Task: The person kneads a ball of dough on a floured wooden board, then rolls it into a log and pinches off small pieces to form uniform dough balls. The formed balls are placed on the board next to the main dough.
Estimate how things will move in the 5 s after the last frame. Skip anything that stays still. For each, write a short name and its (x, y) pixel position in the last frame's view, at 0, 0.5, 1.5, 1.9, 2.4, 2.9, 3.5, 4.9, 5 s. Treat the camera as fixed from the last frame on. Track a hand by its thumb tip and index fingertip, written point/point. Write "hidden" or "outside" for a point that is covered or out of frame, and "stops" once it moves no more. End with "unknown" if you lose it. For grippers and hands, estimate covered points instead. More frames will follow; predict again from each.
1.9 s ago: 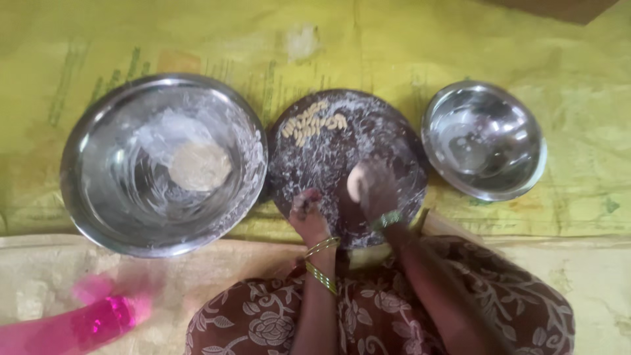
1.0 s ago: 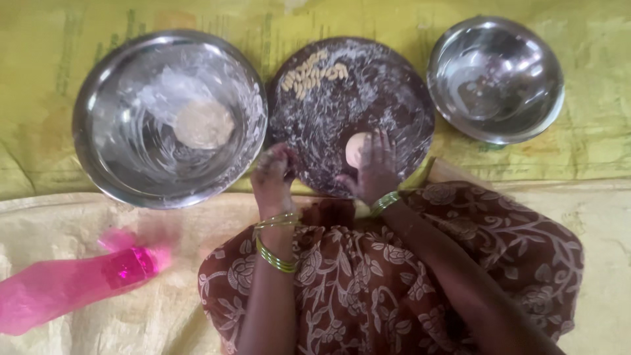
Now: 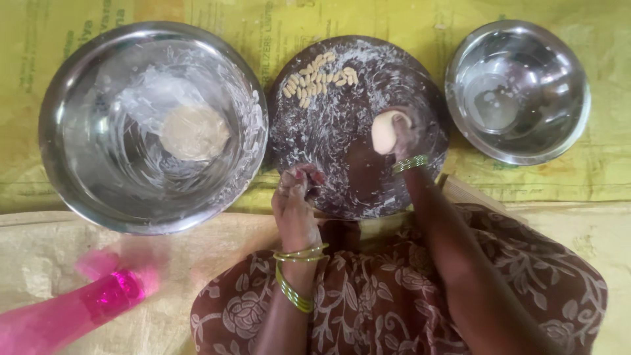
smooth pale dough portion: (390, 132) (387, 159) (370, 123) (358, 151) (377, 170) (363, 135) (361, 137) (354, 124) (356, 119)
left hand: (301, 177)/(313, 170) (295, 176)/(308, 173) (294, 165)/(313, 163) (293, 167)/(306, 162) (287, 177)/(304, 172) (287, 165)/(309, 165) (297, 165)/(311, 162) (305, 157)/(317, 153) (306, 156)/(317, 154)
right hand: (389, 115)/(393, 104) (392, 164)/(404, 143) (372, 84)/(381, 87) (346, 167)/(361, 139) (381, 170)/(385, 158) (335, 141)/(363, 113) (342, 132)/(362, 130) (329, 120)/(351, 121) (336, 98)/(353, 110)

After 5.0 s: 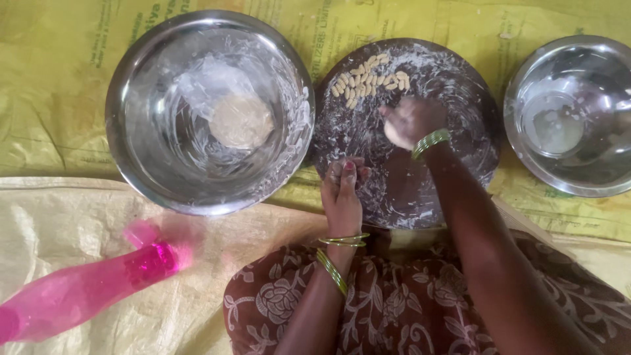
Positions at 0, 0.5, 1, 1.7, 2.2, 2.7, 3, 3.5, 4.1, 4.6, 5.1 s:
smooth pale dough portion: (402, 129) (407, 159) (410, 197) (406, 194) (397, 144) (406, 164) (406, 182) (405, 145) (389, 144) (399, 175) (402, 163)
left hand: (349, 164)/(360, 163) (341, 166)/(353, 165) (324, 181)/(336, 178) (331, 176)/(342, 174) (324, 171)/(340, 168) (328, 177)/(339, 172) (322, 179)/(336, 176) (329, 173)/(340, 168) (329, 171)/(342, 168) (326, 175)/(337, 171) (385, 225)/(377, 210)
right hand: (383, 106)/(400, 119) (369, 193)/(391, 151) (378, 241)/(398, 211) (388, 219)/(414, 180) (362, 145)/(383, 144) (371, 168)/(391, 136) (375, 216)/(391, 172) (387, 130)/(403, 127) (384, 107)/(393, 108) (368, 201)/(390, 158) (372, 166)/(392, 131)

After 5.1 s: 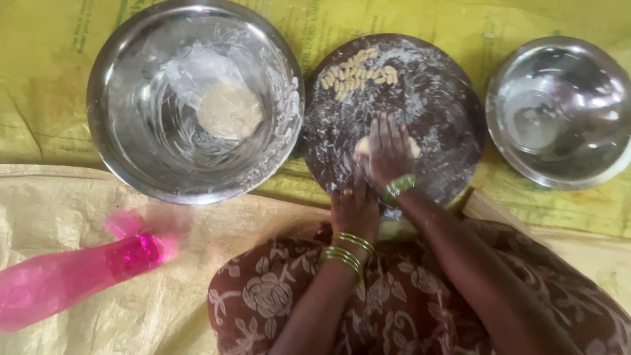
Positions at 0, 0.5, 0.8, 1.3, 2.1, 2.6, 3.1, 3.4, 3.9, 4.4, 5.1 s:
smooth pale dough portion: (386, 149) (385, 119) (387, 155) (383, 133) (385, 165) (380, 131) (380, 122) (384, 148) (384, 150) (379, 106) (384, 171)
left hand: (369, 209)/(361, 194) (368, 220)/(351, 191) (365, 221)/(354, 191) (365, 224)/(358, 204) (369, 218)/(356, 196) (367, 222)/(357, 200) (368, 218)/(354, 197) (370, 218)/(358, 196) (369, 224)/(358, 200) (363, 221)/(353, 216) (370, 219)/(356, 198)
right hand: (357, 152)/(377, 117) (350, 85)/(383, 46) (364, 177)/(371, 144) (340, 127)/(352, 93) (369, 202)/(389, 161) (351, 123)/(380, 89) (356, 88)/(384, 57) (365, 160)/(378, 132) (352, 169)/(378, 136) (401, 37)/(432, 26) (382, 195)/(409, 160)

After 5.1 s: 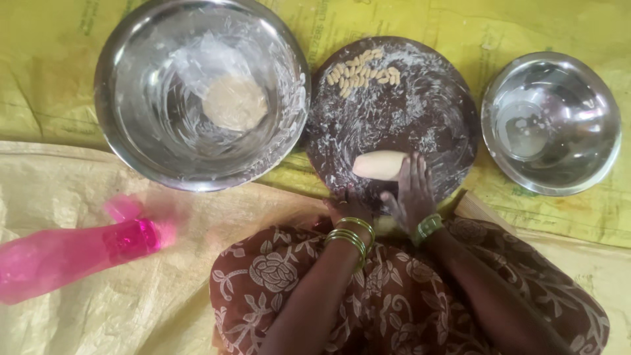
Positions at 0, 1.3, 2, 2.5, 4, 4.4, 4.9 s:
smooth pale dough portion: (387, 166) (386, 139) (388, 122) (387, 121) (391, 137) (386, 165) (390, 108)
left hand: (370, 211)/(357, 191) (369, 215)/(360, 191) (369, 217)/(357, 205) (367, 217)/(355, 200) (372, 216)/(358, 196) (373, 220)/(358, 196) (375, 213)/(358, 202)
right hand: (384, 189)/(412, 156) (358, 146)/(362, 120) (362, 94)/(388, 64) (354, 94)/(367, 59) (372, 130)/(403, 104) (368, 198)/(390, 165) (384, 63)/(417, 43)

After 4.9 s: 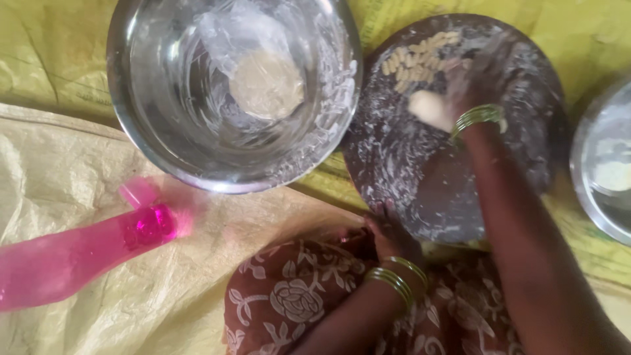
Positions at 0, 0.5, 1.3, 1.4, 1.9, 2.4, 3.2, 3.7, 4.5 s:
smooth pale dough portion: (452, 114) (457, 125) (460, 147) (465, 127) (469, 130) (453, 192) (470, 232) (465, 195) (454, 180)
left hand: (414, 242)/(394, 224) (417, 242)/(399, 224) (425, 245)/(407, 219) (423, 243)/(405, 223) (428, 247)/(412, 221) (421, 257)/(414, 228) (477, 261)/(473, 247) (458, 196)/(487, 172) (445, 189)/(465, 155)
right hand: (455, 57)/(505, 32) (416, 97)/(454, 49) (438, 136)/(478, 106) (453, 96)/(501, 69) (475, 104)/(526, 92) (441, 218)/(470, 193) outside/(527, 226) (509, 199)/(519, 183) (476, 200)/(505, 180)

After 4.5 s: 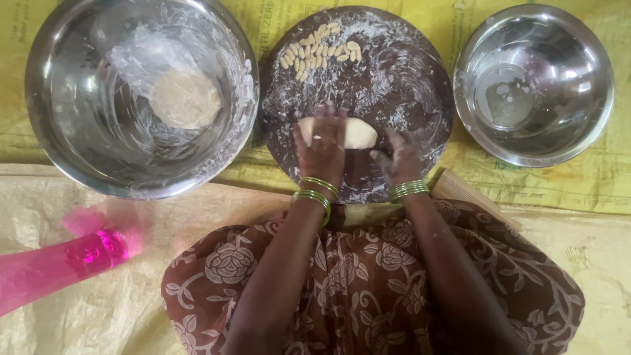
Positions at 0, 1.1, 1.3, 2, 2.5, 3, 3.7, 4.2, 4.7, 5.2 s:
smooth pale dough portion: (337, 132) (336, 134) (338, 135) (336, 134) (333, 136) (337, 137) (323, 135) stops
small dough piece: hidden hidden hidden hidden hidden (394, 150) hidden hidden hidden (333, 186)
left hand: (338, 143)/(342, 110) (347, 160)/(362, 129) (347, 162)/(364, 131) (353, 162)/(362, 131) (355, 162)/(364, 132) (357, 159)/(366, 129) (264, 115)/(324, 78) (269, 117)/(335, 88) (281, 128)/(350, 94) (277, 118)/(340, 86)
right hand: (372, 152)/(389, 130) (381, 140)/(381, 142) (377, 143)/(380, 142) (371, 151)/(378, 135) (374, 162)/(375, 156) (404, 156)/(390, 168) (322, 256)/(317, 174) (321, 235)/(340, 152) (321, 221)/(342, 151) (338, 184)/(336, 180)

